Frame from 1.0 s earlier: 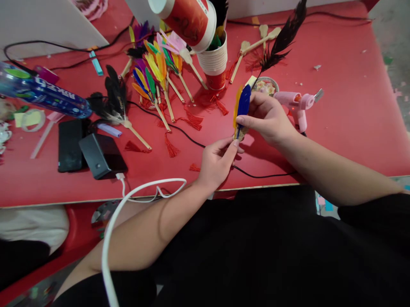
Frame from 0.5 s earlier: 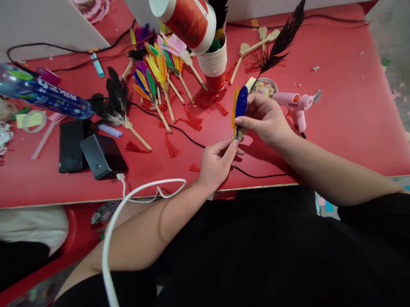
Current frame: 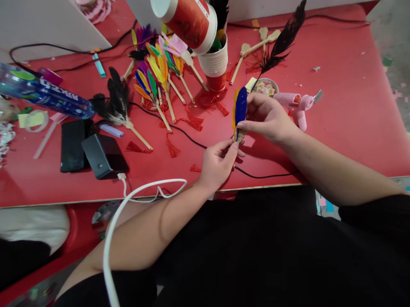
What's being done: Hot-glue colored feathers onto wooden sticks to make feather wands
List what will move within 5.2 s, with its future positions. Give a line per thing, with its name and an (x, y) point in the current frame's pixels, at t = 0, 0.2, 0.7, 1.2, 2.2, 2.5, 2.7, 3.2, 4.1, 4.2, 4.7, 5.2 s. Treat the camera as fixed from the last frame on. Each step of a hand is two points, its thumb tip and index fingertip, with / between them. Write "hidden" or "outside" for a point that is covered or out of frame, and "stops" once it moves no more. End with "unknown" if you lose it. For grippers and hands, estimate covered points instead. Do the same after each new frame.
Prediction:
wooden stick with blue and yellow feathers: (239, 121) (238, 121) (238, 121) (239, 121) (234, 123) (235, 122) (236, 121) (230, 120) (230, 121) (227, 121) (229, 120) (232, 120)
green feather: (217, 44) (217, 44) (217, 44) (217, 44) (219, 42) (219, 42) (227, 34) outside (254, 120) (254, 120) (251, 115) (248, 111)
left hand: (242, 141)/(245, 145) (242, 140)/(245, 146) (243, 139)/(245, 147) (242, 139)/(244, 147) (238, 137)/(240, 148) (239, 138)/(241, 147) (239, 137)/(241, 145) (235, 135)/(239, 143) (243, 140)/(244, 139) (241, 140)/(243, 139) (243, 140)/(244, 141) (246, 140)/(247, 143)
right hand: (234, 133)/(241, 112) (232, 134)/(239, 109) (232, 131)/(240, 111) (230, 128)/(239, 111) (226, 50)/(228, 42) (226, 52)/(223, 47) (238, 48)/(237, 39) (267, 18)/outside (252, 119)/(262, 110) (254, 117)/(262, 110) (245, 124)/(248, 113) (237, 133)/(239, 123)

